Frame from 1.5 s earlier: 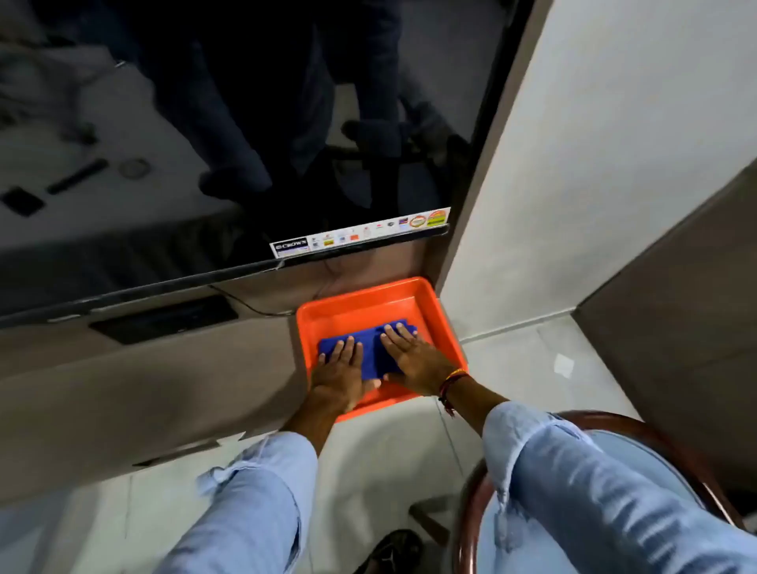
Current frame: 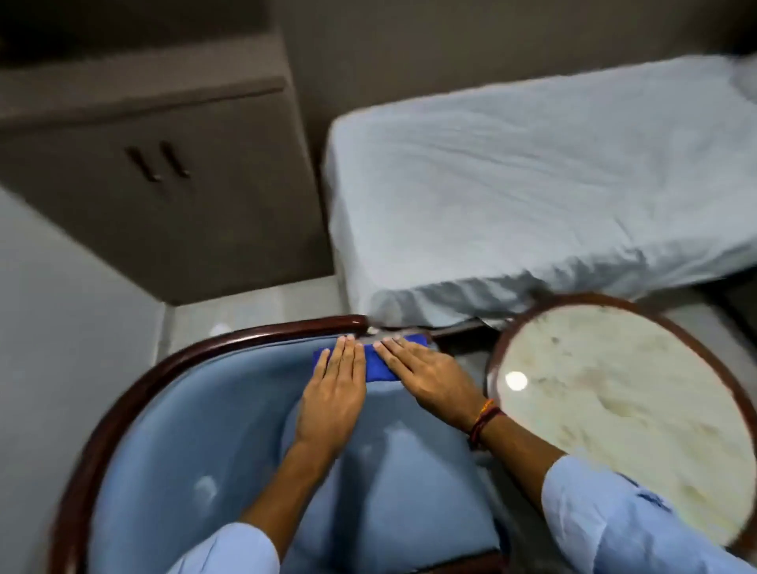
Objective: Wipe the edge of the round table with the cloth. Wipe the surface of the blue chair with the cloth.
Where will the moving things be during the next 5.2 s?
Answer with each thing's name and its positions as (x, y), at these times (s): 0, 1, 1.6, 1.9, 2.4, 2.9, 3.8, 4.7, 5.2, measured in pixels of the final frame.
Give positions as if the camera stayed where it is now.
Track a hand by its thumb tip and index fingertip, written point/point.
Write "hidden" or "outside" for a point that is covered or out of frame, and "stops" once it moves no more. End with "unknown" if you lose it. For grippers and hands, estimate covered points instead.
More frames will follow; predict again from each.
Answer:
blue cloth: (374, 360) (547, 434) (538, 478) (573, 527) (516, 398) (434, 424) (440, 480) (362, 443) (250, 473)
left hand: (345, 388)/(350, 365) (439, 349)/(444, 320) (400, 338)/(380, 311) (398, 338)/(380, 312) (405, 335)/(381, 313) (324, 335)/(300, 311) (330, 332)/(302, 319) (206, 413)/(200, 367) (181, 431)/(162, 386)
right hand: (414, 368)/(390, 345) (526, 429)/(525, 402) (508, 469)/(506, 438) (542, 529)/(539, 493) (486, 395)/(499, 362) (416, 410)/(422, 387) (415, 494)/(409, 460) (347, 443)/(344, 412) (237, 459)/(256, 427)

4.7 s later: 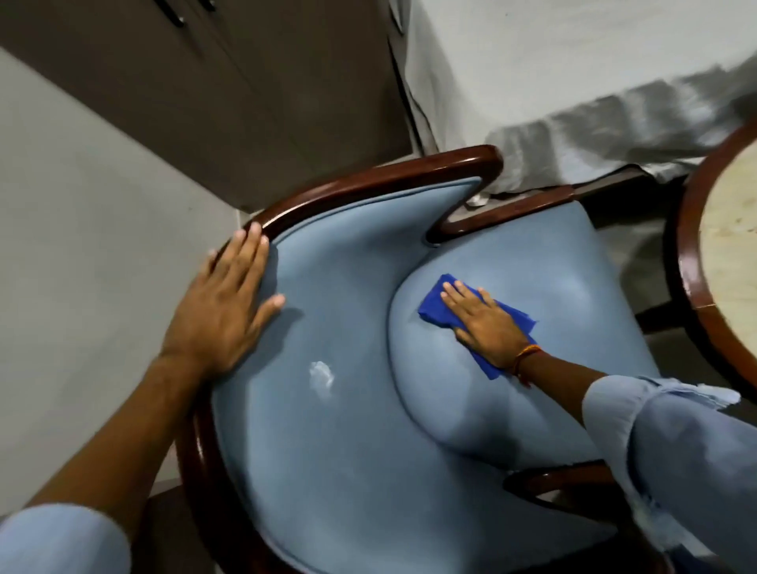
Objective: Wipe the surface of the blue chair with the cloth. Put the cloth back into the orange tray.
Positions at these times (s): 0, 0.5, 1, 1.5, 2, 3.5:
blue cloth: (477, 324) (348, 363) (333, 411) (321, 379) (393, 540) outside
left hand: (280, 293)/(260, 238) (255, 317)/(219, 265) (250, 315)/(220, 264) (247, 313)/(220, 265) (264, 357)/(256, 372) outside
right hand: (456, 325)/(447, 291) (330, 349)/(345, 313) (311, 426)/(307, 383) (295, 369)/(309, 330) (366, 512)/(340, 498) outside

